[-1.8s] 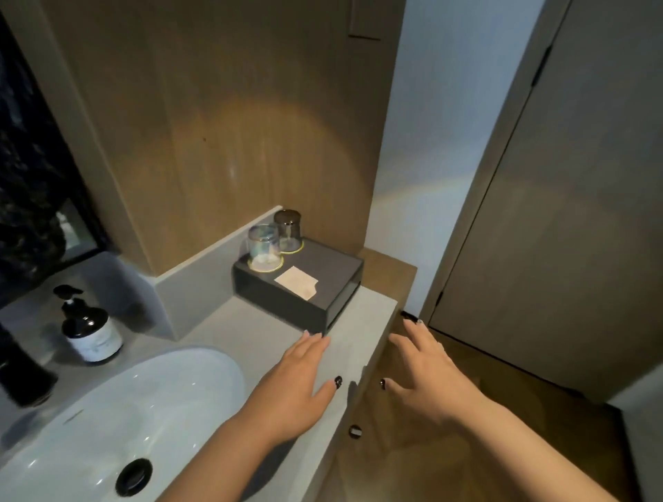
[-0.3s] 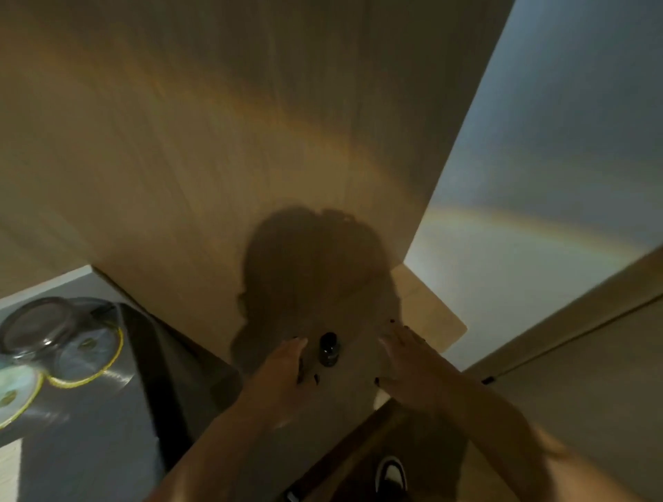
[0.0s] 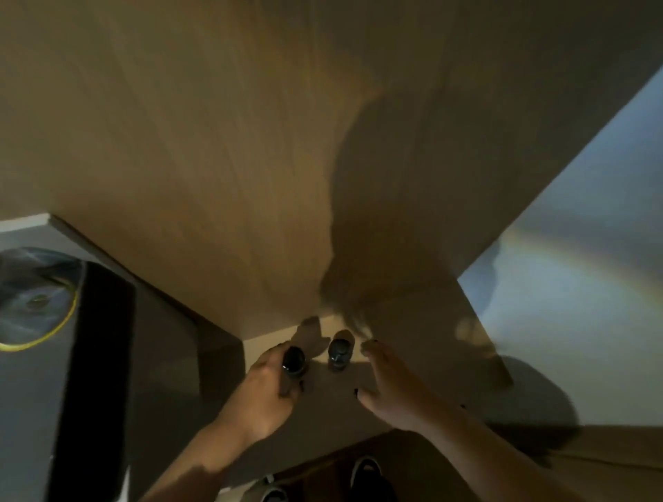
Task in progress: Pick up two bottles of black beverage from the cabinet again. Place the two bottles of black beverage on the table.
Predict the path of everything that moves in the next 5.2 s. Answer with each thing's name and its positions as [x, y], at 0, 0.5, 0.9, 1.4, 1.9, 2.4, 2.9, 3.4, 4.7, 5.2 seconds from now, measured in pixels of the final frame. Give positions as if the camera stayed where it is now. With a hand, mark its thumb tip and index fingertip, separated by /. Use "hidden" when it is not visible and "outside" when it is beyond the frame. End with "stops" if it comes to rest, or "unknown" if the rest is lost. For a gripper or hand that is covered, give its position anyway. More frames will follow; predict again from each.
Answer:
black beverage bottle: [294, 364] [294, 364] [297, 361] [305, 360] [312, 325] [323, 338] [285, 495] outside hidden hidden
black beverage bottle: [340, 353] [340, 353] [343, 356] [344, 354] [371, 322] [482, 352] [542, 499] outside hidden hidden
left hand: [303, 379]/[294, 332] [305, 374]/[280, 344] [310, 365]/[295, 347] [315, 365]/[302, 354] [321, 313]/[313, 300] [322, 287]/[319, 284] [261, 399]/[278, 376] unknown
right hand: [353, 385]/[359, 336] [339, 374]/[357, 346] [333, 372]/[346, 345] [340, 368]/[345, 343] [367, 322]/[367, 302] [495, 309]/[401, 323] [613, 435]/[398, 400] outside unknown

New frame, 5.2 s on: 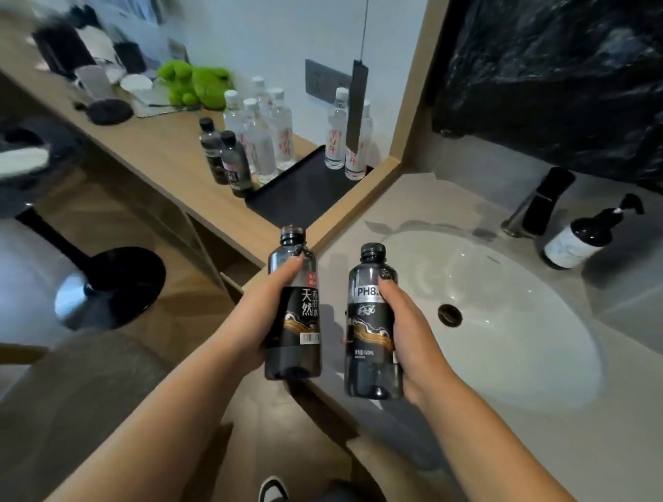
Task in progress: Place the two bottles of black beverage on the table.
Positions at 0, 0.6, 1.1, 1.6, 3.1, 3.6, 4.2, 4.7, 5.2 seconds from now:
black beverage bottle: [293, 307] [233, 214] [199, 178] [201, 167] [203, 166] [202, 158] [198, 144] [200, 129] [199, 133]
black beverage bottle: [373, 324] [286, 212] [241, 180] [224, 177] [215, 176] [221, 171] [220, 156] [215, 142] [211, 142]
black beverage bottle: [213, 152] [213, 152] [213, 152] [213, 152] [213, 152] [217, 135] [218, 125] [220, 112] [221, 110]
black beverage bottle: [236, 166] [236, 166] [236, 166] [236, 166] [236, 166] [237, 144] [233, 141] stops
clear water bottle with white cap: [259, 143] [259, 143] [259, 143] [259, 143] [259, 143] [259, 143] [250, 119] [256, 121] [257, 125]
clear water bottle with white cap: [236, 122] [236, 122] [236, 122] [236, 122] [236, 122] [236, 122] [223, 104] [232, 102] [235, 100]
left hand: [309, 271]/[321, 291] [231, 170]/[243, 181] [204, 157]/[199, 150] [197, 162]/[201, 151] [197, 183]/[188, 138] [213, 185]/[184, 135] [210, 169]/[178, 123] [216, 154]/[181, 109] [202, 159]/[196, 134]
right hand: [372, 281]/[358, 289] [282, 177]/[282, 183] [231, 166]/[245, 162] [208, 181]/[231, 168] [204, 165]/[244, 156] [236, 154]/[265, 152] [244, 153]/[258, 145] [240, 146]/[256, 139] [243, 158]/[249, 147]

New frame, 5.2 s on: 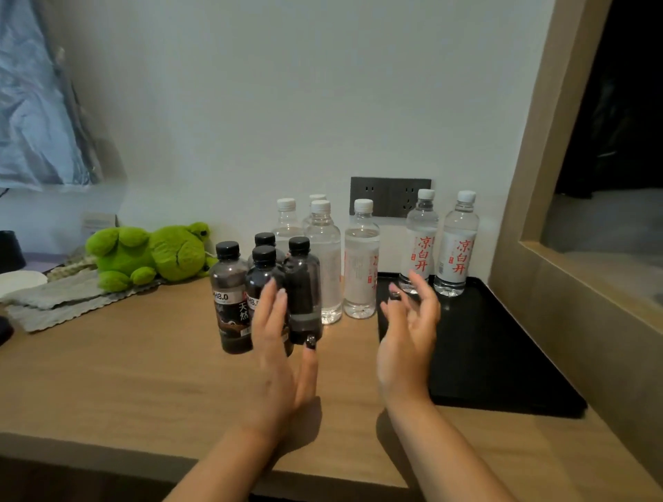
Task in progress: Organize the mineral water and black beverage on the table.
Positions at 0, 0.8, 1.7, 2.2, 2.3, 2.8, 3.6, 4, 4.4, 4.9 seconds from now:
clear water bottle with white cap: [324, 264] [324, 264] [352, 291] [340, 282] [343, 281] [339, 284] [349, 285] [352, 282] stops
clear water bottle with white cap: [456, 245] [456, 245] [456, 245] [456, 245] [456, 245] [456, 245] [452, 241] [446, 243] [434, 244] [434, 244]
left hand: [310, 329]/[281, 287] [345, 305]/[330, 275] [375, 328]/[323, 271] [362, 316]/[321, 264] [361, 317]/[323, 263] [366, 315]/[323, 263] [378, 314]/[340, 264] stops
right hand: [392, 296]/[410, 269] [323, 194]/[311, 180] [328, 214]/[338, 217] [355, 290]/[374, 260] [346, 285]/[364, 259] [398, 264]/[406, 249] [437, 273]/[464, 256] [436, 277]/[464, 260] [408, 274]/[431, 249] [408, 273]/[431, 255]

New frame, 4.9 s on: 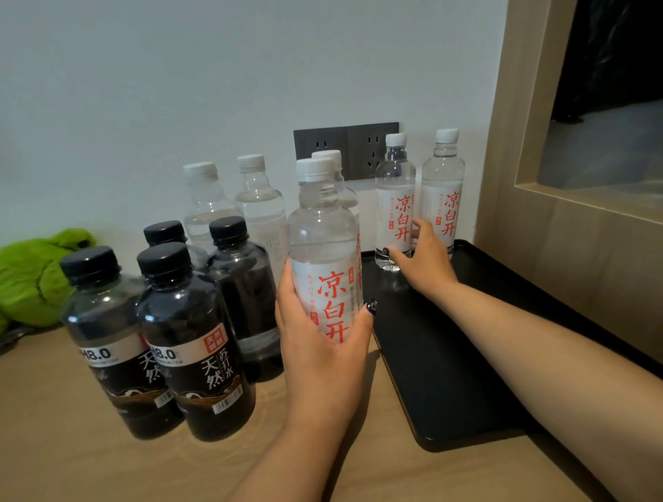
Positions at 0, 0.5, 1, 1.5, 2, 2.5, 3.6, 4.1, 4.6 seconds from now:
clear water bottle with white cap: [325, 271] [324, 268] [325, 266] [324, 271] [327, 271] [332, 268] [373, 235] [489, 224] [474, 218]
clear water bottle with white cap: [345, 212] [345, 212] [354, 226] [426, 224] [407, 216] [408, 215] [424, 215] stops
clear water bottle with white cap: [395, 204] [393, 184] stops
left hand: [373, 312]/[301, 254] [372, 315]/[307, 269] [372, 329]/[318, 296] [370, 330]/[314, 293] [375, 329]/[318, 292] [376, 331]/[320, 289] [403, 329]/[347, 254] [390, 345]/[360, 275] [396, 350]/[374, 283]
right hand: [389, 248]/[411, 220] [351, 267]/[354, 231] [331, 286]/[342, 250] [400, 260]/[425, 230] [389, 251]/[414, 228] [389, 251]/[422, 230] [355, 288]/[381, 230] [470, 244]/[497, 226] [459, 241]/[481, 210]

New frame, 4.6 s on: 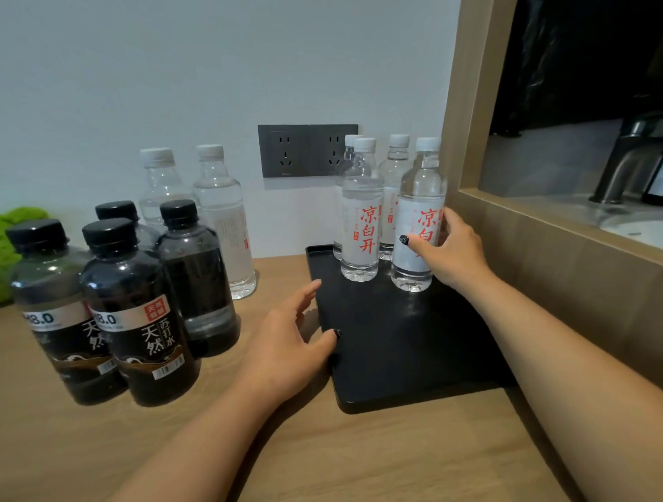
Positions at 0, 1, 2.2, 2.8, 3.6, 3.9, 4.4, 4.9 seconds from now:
clear water bottle with white cap: [418, 217] [409, 210] [409, 209] [415, 204] stops
clear water bottle with white cap: [164, 202] [164, 202] [164, 202] [164, 202] [173, 208] [172, 207] [187, 61] [144, 361]
clear water bottle with white cap: [223, 224] [223, 224] [223, 224] [223, 224] [224, 223] [236, 225] [295, 146] [323, 363]
left hand: [334, 330]/[319, 270] [375, 265]/[345, 245] [375, 270]/[356, 245] [299, 208]/[290, 130] [193, 164]/[177, 162] [200, 165]/[181, 173] outside [196, 102]/[142, 124]
right hand: [402, 237]/[425, 210] [397, 267]/[428, 225] [398, 267]/[419, 234] [391, 230]/[398, 186] [205, 162]/[201, 134] [226, 168]/[236, 154] [287, 15]/outside [273, 198]/[271, 132]

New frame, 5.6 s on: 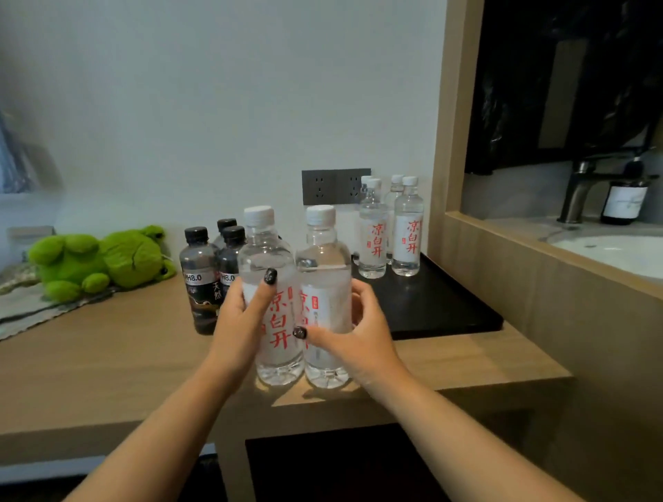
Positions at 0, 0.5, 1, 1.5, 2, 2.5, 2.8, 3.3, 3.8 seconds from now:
clear water bottle with white cap: [271, 298] [273, 294] [276, 291] [301, 272] [305, 265] [306, 266] [306, 265] [310, 266] [332, 264]
clear water bottle with white cap: [324, 298] [329, 290] [331, 286] [387, 248] [384, 238] [381, 237] [382, 237] [376, 236] [376, 236]
left hand: [281, 275]/[280, 273] [279, 308]/[290, 294] [310, 348]/[303, 312] [329, 306]/[316, 287] [327, 300]/[319, 283] [334, 302]/[321, 287] [329, 303]/[320, 284] [296, 267]/[320, 270] [303, 290]/[319, 287]
right hand: [295, 333]/[330, 280] [313, 333]/[338, 282] [315, 337]/[343, 289] [368, 293]/[385, 257] [372, 272]/[389, 251] [370, 270]/[386, 255] [371, 271]/[387, 256] [308, 313]/[330, 266] [319, 307]/[349, 259]

